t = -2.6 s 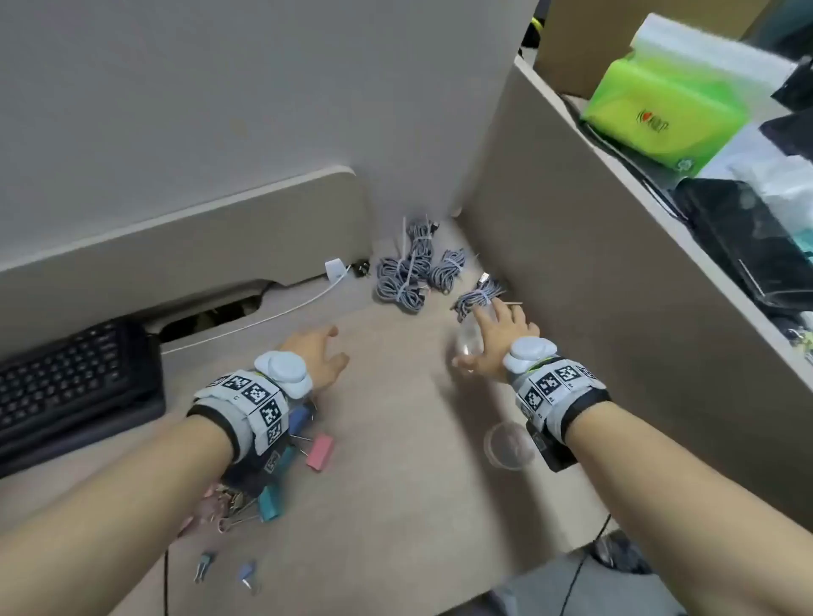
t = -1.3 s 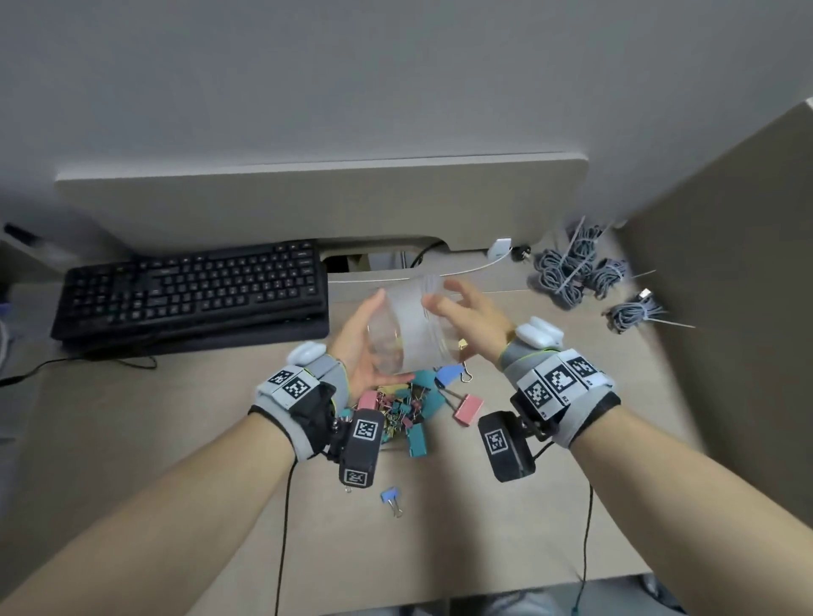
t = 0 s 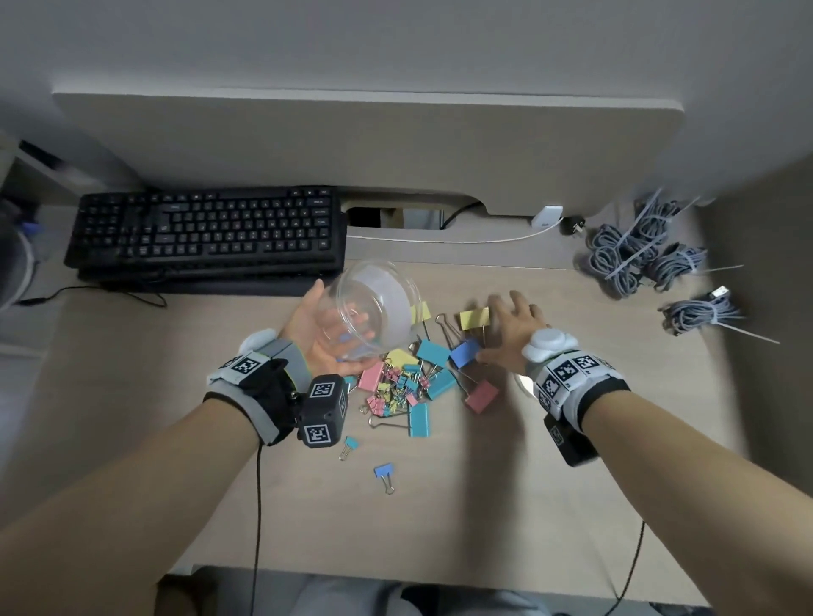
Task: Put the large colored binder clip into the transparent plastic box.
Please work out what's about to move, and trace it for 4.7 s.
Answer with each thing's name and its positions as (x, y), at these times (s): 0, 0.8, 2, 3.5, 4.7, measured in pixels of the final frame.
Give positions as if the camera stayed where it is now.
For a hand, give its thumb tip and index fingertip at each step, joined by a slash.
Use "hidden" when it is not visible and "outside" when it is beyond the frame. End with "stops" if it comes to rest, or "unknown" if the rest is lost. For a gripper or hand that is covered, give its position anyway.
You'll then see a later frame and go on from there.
transparent plastic box: (368, 311) (347, 332) (365, 338) (354, 336) (338, 334)
large blue binder clip: (465, 352) hidden (367, 331) (344, 326) (344, 323)
large yellow binder clip: (474, 319) hidden (359, 352) (384, 353) (354, 353)
left hand: (322, 280)/(366, 308) (302, 298)/(340, 326) (326, 305)/(374, 335) (320, 303)/(373, 332) (290, 312)/(340, 333)
right hand: (479, 357)/(493, 304) (484, 351)/(475, 327) (360, 344)/(356, 328) (353, 322)/(341, 323) (465, 368)/(475, 343)

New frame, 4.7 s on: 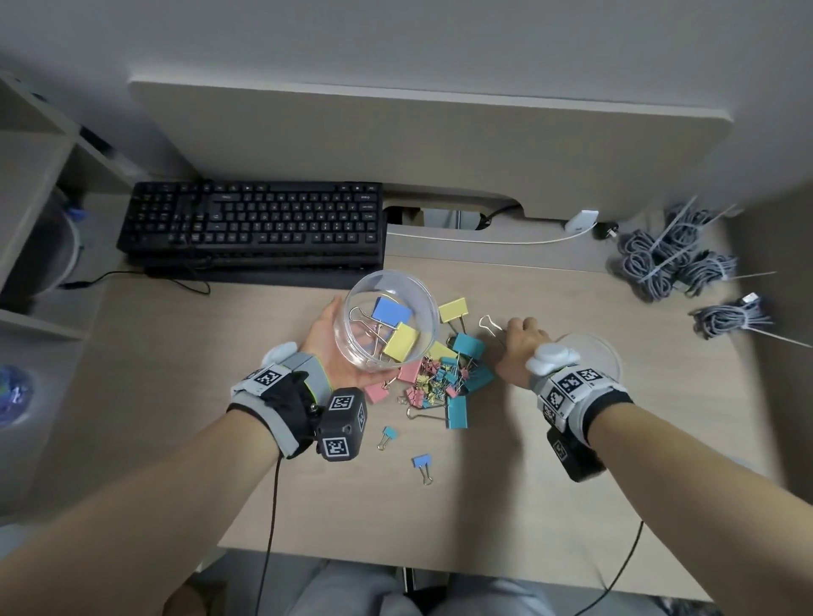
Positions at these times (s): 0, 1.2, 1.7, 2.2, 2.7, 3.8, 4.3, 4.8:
transparent plastic box: (386, 323) (391, 319) (394, 316) (389, 314) (391, 316) (402, 332) (408, 328) (387, 331)
large blue binder clip: (391, 312) (394, 307) (400, 296) (394, 299) (392, 294) hidden (411, 311) (387, 314)
large yellow binder clip: (400, 342) (403, 337) (414, 339) (401, 341) hidden (411, 361) (414, 357) (392, 360)
large pink binder clip: hidden (511, 303) (422, 309) (430, 304) (374, 340) (384, 347) (383, 342) (359, 342)
large teal binder clip: (467, 345) (495, 300) (416, 302) (411, 322) hidden (429, 349) (432, 340) (401, 337)
left hand: (343, 299)/(387, 322) (352, 292)/(395, 318) (360, 281)/(406, 315) (345, 284)/(398, 319) (355, 289)/(404, 315) (368, 295)/(412, 323) (369, 292)/(413, 323) (347, 302)/(387, 331)
right hand: (503, 362)/(512, 338) (488, 316)/(505, 300) (417, 323)/(421, 299) (415, 316)/(422, 278) (370, 314)/(399, 333) (400, 329)/(399, 333) (415, 296)/(402, 306) (479, 349)/(485, 351)

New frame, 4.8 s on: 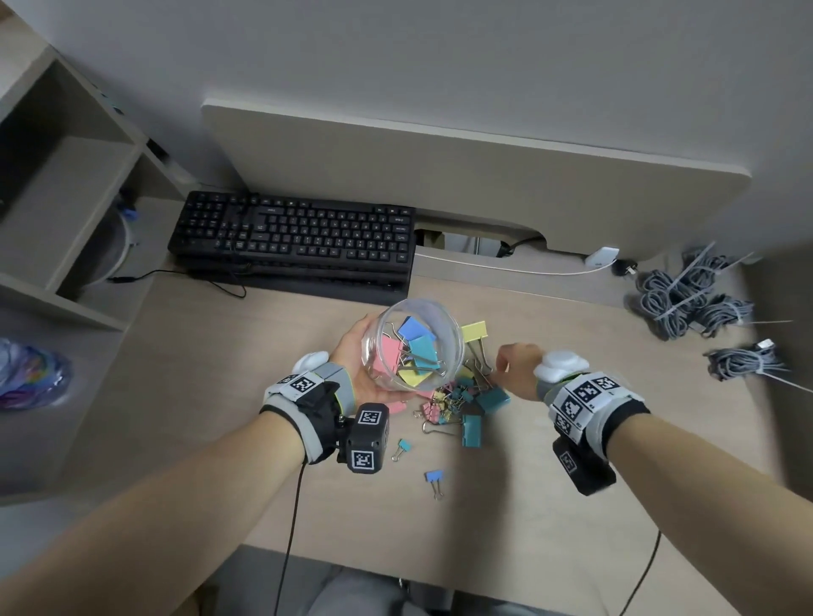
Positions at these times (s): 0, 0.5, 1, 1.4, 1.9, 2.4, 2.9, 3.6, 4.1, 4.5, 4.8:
transparent plastic box: (412, 347) (396, 345) (392, 336) (363, 343) (404, 336) (399, 326) (396, 323) (411, 314) (385, 326) (383, 342) (378, 345)
large blue binder clip: (413, 330) (398, 330) (395, 320) (362, 329) (407, 320) hidden hidden hidden hidden hidden hidden
large yellow binder clip: (414, 375) (397, 373) (391, 364) (367, 372) (406, 364) hidden hidden hidden hidden hidden hidden
large pink binder clip: (387, 354) (371, 352) (367, 343) (341, 355) (382, 343) (378, 339) (373, 335) (386, 320) (354, 331) (352, 345) (348, 347)
large teal binder clip: (423, 353) (406, 352) (402, 342) (375, 347) (418, 342) hidden hidden hidden (398, 328) (396, 344) (391, 346)
large teal binder clip: (493, 400) (487, 367) (482, 338) (482, 320) (481, 289) (413, 318) (426, 329) (414, 345) (381, 355) (377, 369) (372, 371)
large yellow binder clip: (474, 331) (474, 331) (474, 331) (465, 333) (464, 283) (397, 307) (396, 299) (409, 290) (378, 305) (376, 322) (373, 325)
left hand: (376, 316)/(411, 347) (359, 314)/(389, 349) (359, 302)/(389, 335) (325, 321)/(362, 346) (372, 303)/(402, 336) (377, 293)/(418, 322) (362, 291)/(405, 324) (378, 285)/(420, 318) (348, 296)/(381, 333) (356, 315)/(384, 350) (348, 315)/(373, 352)
right hand: (497, 371)/(501, 373) (478, 410)/(492, 379) (474, 345)/(497, 332) (459, 337)/(478, 323) (458, 289)/(483, 285) (389, 323)/(413, 305) (410, 345)/(421, 309) (432, 319)/(420, 324) (471, 379)/(475, 374) (468, 449)/(469, 403) (463, 447)/(473, 418)

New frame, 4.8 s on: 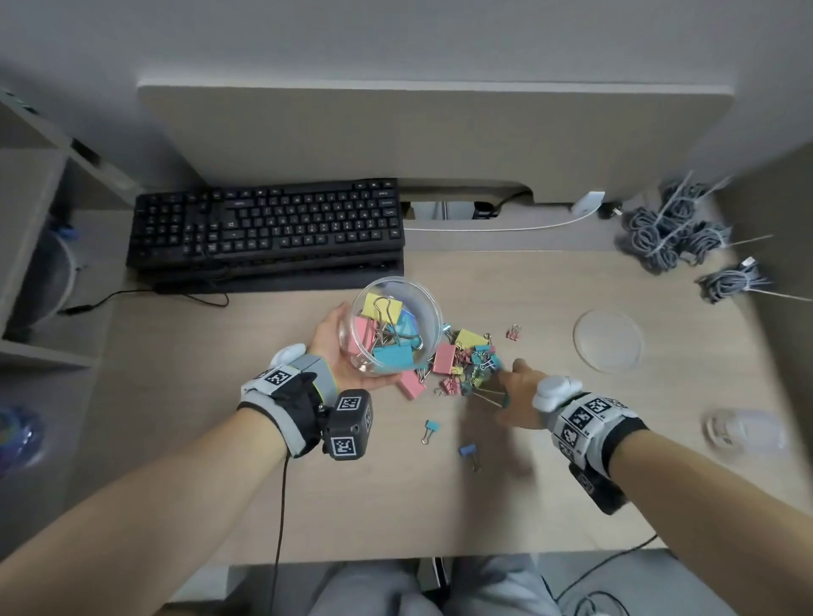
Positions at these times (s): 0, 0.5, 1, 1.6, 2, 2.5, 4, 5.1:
transparent plastic box: (391, 328) (356, 326) (349, 333) (377, 310) (395, 310) (396, 320) (330, 347) (361, 337)
large pink binder clip: (360, 335) (326, 336) (319, 343) (347, 317) hidden hidden hidden hidden
large teal binder clip: (405, 326) (369, 325) (363, 331) (390, 308) hidden hidden hidden hidden
large teal binder clip: (393, 356) (361, 355) (354, 361) (378, 336) hidden hidden hidden hidden
large yellow binder clip: (381, 307) (344, 308) (337, 315) (362, 290) (388, 286) (385, 293) (317, 329) (349, 320)
large teal binder clip: (504, 400) hidden hidden hidden (401, 334) (411, 336) (350, 361) (379, 354)
large pink binder clip: (443, 358) (443, 358) (453, 337) (468, 306) (415, 318) (384, 323) (316, 364) (343, 355)
left hand: (355, 302)/(385, 336) (314, 304)/(352, 332) (306, 312)/(346, 339) (332, 283)/(367, 315) (358, 282)/(394, 310) (362, 289)/(401, 314) (285, 333)/(328, 352) (318, 322)/(360, 343)
right hand: (496, 414)/(497, 384) (445, 361)/(468, 343) (438, 363)/(443, 341) (450, 291)/(460, 301) (392, 289)/(421, 309) (404, 298)/(402, 292) (451, 347)/(423, 323) (509, 356)/(486, 328)

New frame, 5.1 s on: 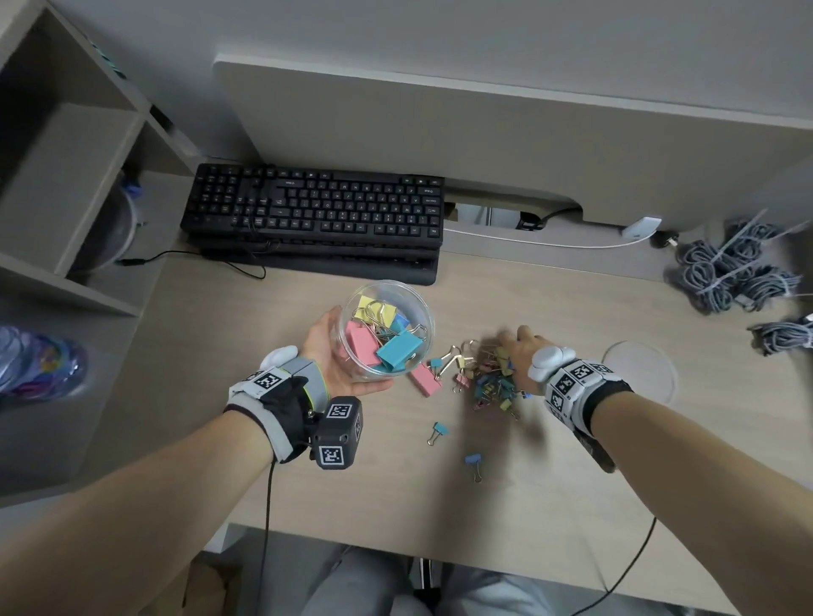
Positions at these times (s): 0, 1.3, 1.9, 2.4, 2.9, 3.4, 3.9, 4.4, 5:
transparent plastic box: (384, 330) (423, 319) (423, 320) (422, 309) (414, 316) (414, 321) (419, 318) (430, 324) (427, 323)
large yellow binder clip: (375, 311) (414, 299) (415, 300) (413, 289) (404, 296) (406, 301) (411, 297) stops
large teal binder clip: (399, 349) (438, 339) (438, 339) (436, 327) (427, 336) (429, 340) (434, 337) (444, 346) (438, 345)
large pink binder clip: (363, 344) (402, 331) (403, 332) (401, 319) (392, 327) (394, 331) (401, 329) (413, 336) (404, 331)
large blue binder clip: hidden (537, 347) (532, 349) (543, 306) hidden hidden hidden (471, 319) (490, 291)
large yellow binder clip: hidden hidden hidden hidden (517, 358) (498, 344) (476, 328) (450, 309) (453, 304)
left hand: (345, 308)/(381, 336) (388, 293)/(418, 325) (389, 293)/(417, 326) (388, 280)/(415, 316) (377, 287)/(404, 325) (378, 291)/(406, 326) (384, 288)/(410, 320) (406, 293)/(436, 327) (395, 290)/(427, 327)
right hand: (529, 373)/(510, 341) (516, 353)/(536, 374) (516, 358)/(533, 366) (523, 318)/(538, 315) (522, 359)/(521, 357) (520, 360)/(521, 355) (507, 316)/(507, 311) (465, 326)/(445, 289) (466, 306)/(470, 285)

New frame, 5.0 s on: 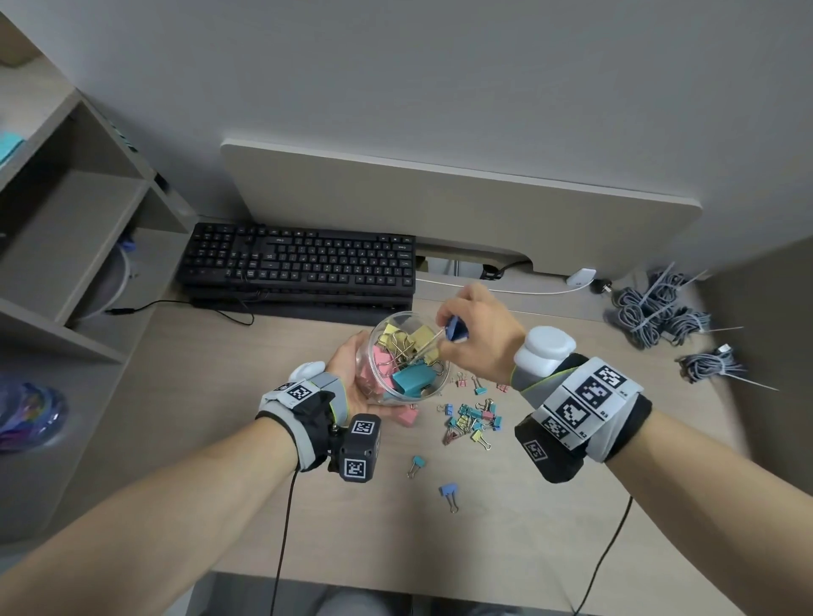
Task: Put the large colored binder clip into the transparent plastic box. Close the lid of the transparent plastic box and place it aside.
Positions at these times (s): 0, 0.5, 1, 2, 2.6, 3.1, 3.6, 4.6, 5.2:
transparent plastic box: (404, 359) (408, 361) (407, 363) (318, 399) (365, 366) (401, 358) (425, 350) (464, 352) (488, 352)
round transparent lid: (597, 396) (597, 396) (597, 396) (597, 396) (597, 396) (597, 396) (597, 396) (597, 396) (577, 371)
large teal binder clip: (414, 378) (423, 379) (417, 385) (328, 421) (372, 388) (413, 381) (433, 370) (469, 376) (494, 375)
large pink binder clip: (384, 367) hidden hidden (294, 416) (341, 378) hidden hidden hidden hidden
large blue binder clip: (456, 329) (407, 340) (396, 339) (302, 382) (350, 348) (396, 327) (423, 318) (457, 330) (483, 330)
large yellow binder clip: (426, 342) hidden hidden (336, 377) (382, 348) hidden hidden (485, 341) (511, 342)
large pink binder clip: (406, 414) (406, 414) (406, 414) hidden (435, 327) (398, 351) (412, 340) (447, 357) (473, 357)
left hand: (376, 331)/(403, 363) (387, 334)/(416, 357) (388, 340)/(414, 365) (275, 387)/(316, 404) (328, 348)/(362, 375) (380, 334)/(407, 362) (395, 326)/(426, 355) (438, 326)/(460, 359) (465, 326)/(487, 354)
right hand: (436, 341)/(439, 324) (410, 347)/(409, 318) (432, 348)/(411, 351) (407, 414)/(396, 401) (425, 340)/(435, 333) (406, 355)/(404, 330) (455, 328)/(437, 329) (571, 402)/(593, 376) (561, 386)/(580, 348)

